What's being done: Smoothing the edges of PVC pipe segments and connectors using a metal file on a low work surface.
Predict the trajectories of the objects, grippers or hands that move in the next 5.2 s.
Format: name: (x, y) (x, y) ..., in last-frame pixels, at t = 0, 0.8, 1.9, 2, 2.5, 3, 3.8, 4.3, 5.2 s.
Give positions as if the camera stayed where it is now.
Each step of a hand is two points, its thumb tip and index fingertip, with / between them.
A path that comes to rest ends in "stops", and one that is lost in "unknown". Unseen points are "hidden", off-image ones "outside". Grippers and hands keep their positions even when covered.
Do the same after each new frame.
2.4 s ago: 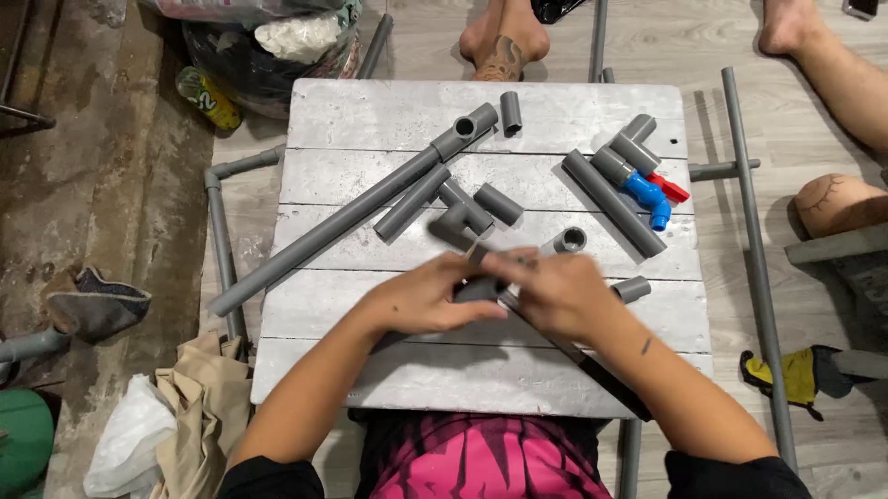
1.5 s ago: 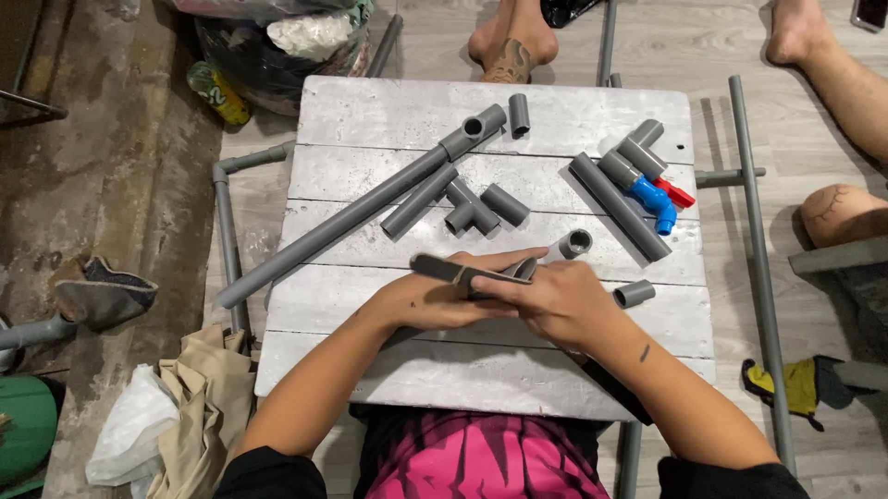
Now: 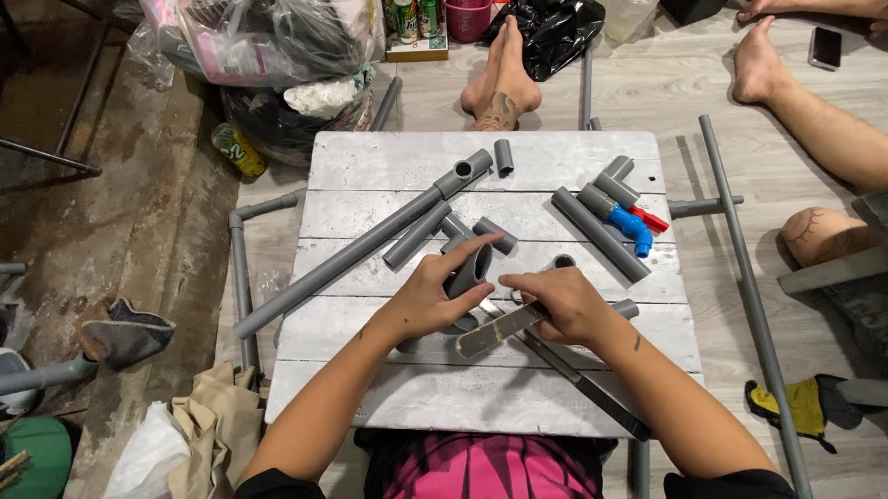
gray PVC pipe with an angled end: (447, 298) (446, 302) (450, 310) (449, 310) (447, 310) (442, 300) (447, 337) (431, 309) (419, 318)
flat dark file with a band around it: (511, 324) (498, 331) (488, 328) (488, 328) (489, 330) (497, 327) (490, 264) (489, 265) (484, 272)
left hand: (490, 285)/(502, 233) (492, 292)/(508, 241) (495, 308)/(516, 260) (494, 308)/(517, 259) (498, 304)/(515, 256) (489, 285)/(502, 237) (498, 307)/(513, 295) (472, 267)/(489, 244) (462, 278)/(472, 220)
right hand: (535, 291)/(497, 269) (517, 302)/(484, 274) (512, 290)/(497, 285) (511, 291)/(497, 285) (512, 290)/(492, 281) (516, 283)/(496, 274) (514, 289)/(498, 256) (518, 293)/(492, 257) (504, 308)/(484, 268)

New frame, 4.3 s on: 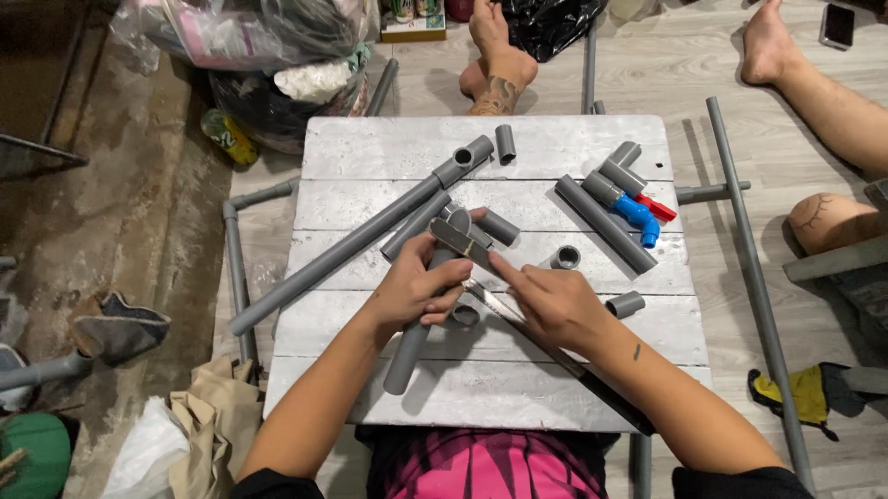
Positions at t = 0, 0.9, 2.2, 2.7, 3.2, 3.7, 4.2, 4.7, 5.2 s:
gray PVC pipe with an angled end: (426, 304) (414, 312) (441, 323) (441, 323) (441, 316) (444, 312) (445, 313) (444, 311) (443, 323)
flat dark file with a band around it: (486, 258) (480, 265) (511, 325) (512, 328) (512, 320) (508, 330) (508, 318) (515, 327) (504, 324)
left hand: (468, 261)/(486, 236) (458, 271)/(469, 211) (490, 301)/(510, 254) (488, 303)/(511, 255) (487, 290)/(509, 245) (482, 285)/(505, 242) (484, 286)/(506, 242) (485, 286)/(508, 243) (490, 300)/(516, 262)
right hand: (516, 287)/(489, 250) (501, 301)/(481, 261) (502, 291)/(497, 280) (502, 296)/(498, 284) (508, 289)/(492, 266) (502, 296)/(489, 264) (510, 286)/(492, 252) (512, 299)/(491, 254) (513, 299)/(485, 255)

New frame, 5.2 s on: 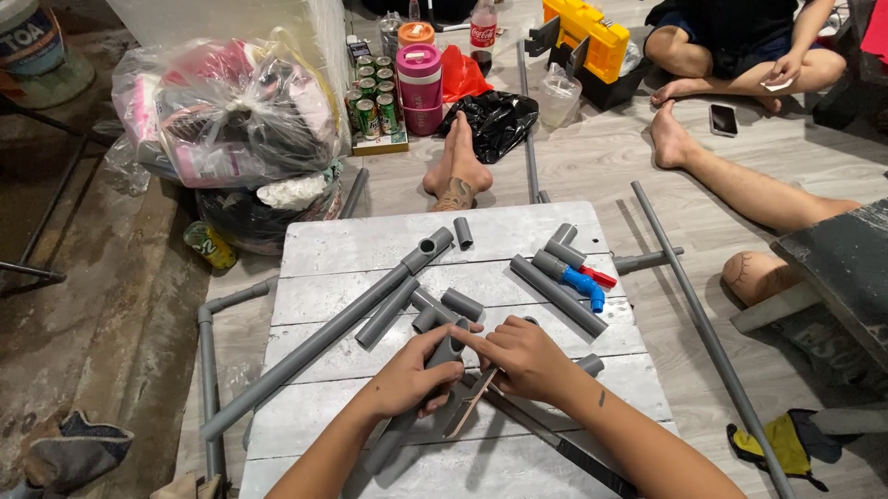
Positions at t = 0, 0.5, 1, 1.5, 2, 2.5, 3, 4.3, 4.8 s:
gray PVC pipe with an angled end: (416, 398) (415, 392) (412, 394) (416, 391) (411, 389) (408, 388) (393, 371) (397, 364) (399, 360)
flat dark file with a band around it: (476, 394) (487, 366) (494, 327) (494, 308) (445, 334) (461, 318) (471, 319) (470, 321) (461, 320)
left hand: (458, 371)/(480, 333) (453, 362)/(465, 297) (449, 358)/(454, 299) (449, 354)/(454, 298) (446, 349)/(449, 298) (443, 347)/(444, 296) (422, 330)/(419, 279) (418, 326)/(406, 275) (416, 325)/(402, 275)
right hand: (482, 368)/(451, 328) (494, 333)/(472, 300) (491, 338)/(482, 286) (505, 324)/(488, 280) (472, 345)/(443, 327) (487, 339)/(462, 320) (501, 331)/(472, 320) (499, 339)/(467, 320) (490, 345)/(459, 322)

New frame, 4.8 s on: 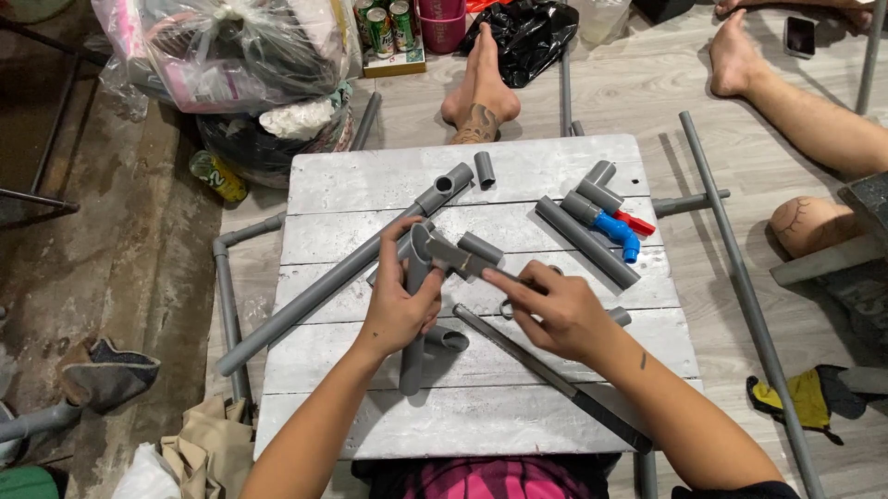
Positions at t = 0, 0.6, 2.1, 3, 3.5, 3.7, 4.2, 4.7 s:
gray PVC pipe with an angled end: (416, 308) (424, 312) (427, 312) (435, 295) (419, 307) (413, 303) (408, 306) (401, 306)
left hand: (434, 272)/(420, 219) (449, 284)/(431, 223) (450, 287)/(427, 228) (436, 278)/(426, 217) (429, 273)/(426, 213) (420, 270)/(422, 213) (417, 267)/(427, 215) (423, 271)/(436, 223)

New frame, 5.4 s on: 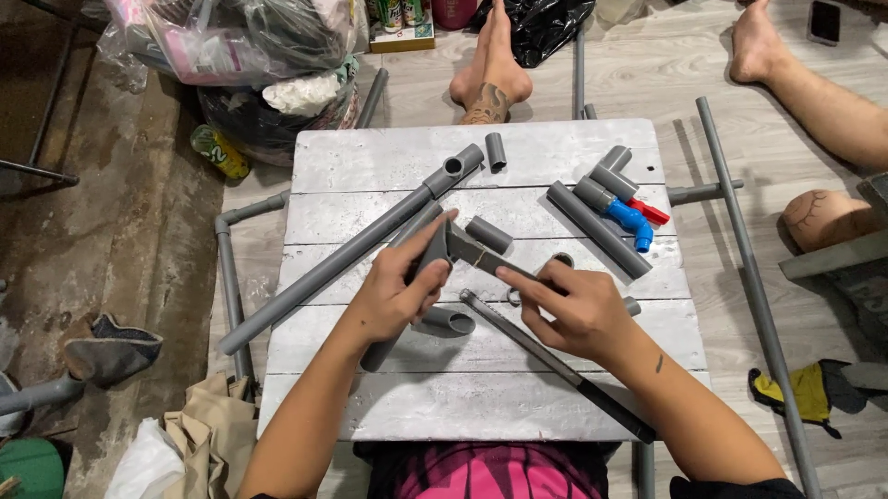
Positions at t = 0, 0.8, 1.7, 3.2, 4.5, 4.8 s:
gray PVC pipe with an angled end: (409, 295) (413, 299) (409, 301) (415, 292) (406, 316) (416, 324)
flat dark file with a band around it: (499, 266) (513, 259) (500, 266) (510, 261) (458, 273) (461, 272)
left hand: (440, 262)/(460, 216) (432, 255)/(461, 220) (422, 247)/(457, 220) (421, 241)/(454, 218) (415, 264)/(449, 255) (432, 270)/(457, 273)
right hand: (528, 285)/(495, 270) (543, 280)/(512, 260) (534, 288)/(501, 268) (542, 294)/(512, 261) (497, 305)/(461, 276) (501, 304)/(465, 276)

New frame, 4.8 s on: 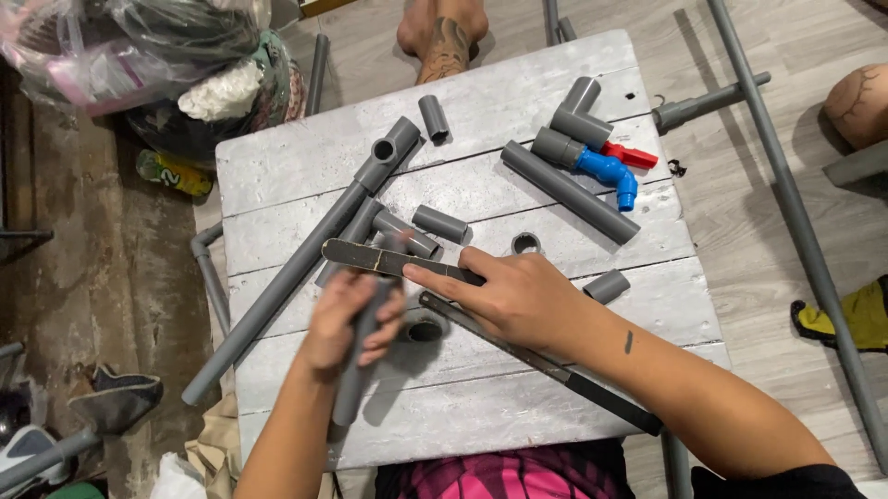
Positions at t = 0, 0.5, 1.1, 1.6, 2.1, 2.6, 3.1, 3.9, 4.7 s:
gray PVC pipe with an angled end: (366, 330) (390, 334) (382, 328) (380, 323) (388, 322) (380, 322) (378, 316) (374, 306) (381, 311)
left hand: (370, 268)/(407, 259) (405, 279)/(439, 281) (397, 268)/(435, 270) (399, 266)/(422, 218) (416, 267)/(437, 261) (408, 269)/(430, 272) (404, 266)/(424, 221) (412, 291)/(421, 229) (423, 307)/(430, 238)
right hand: (455, 291)/(407, 268) (447, 295)/(403, 267) (450, 290)/(398, 266) (466, 284)/(419, 257) (458, 274)/(408, 257) (460, 281)/(410, 263) (471, 280)/(421, 264) (465, 287)/(416, 280) (470, 295)/(418, 277)

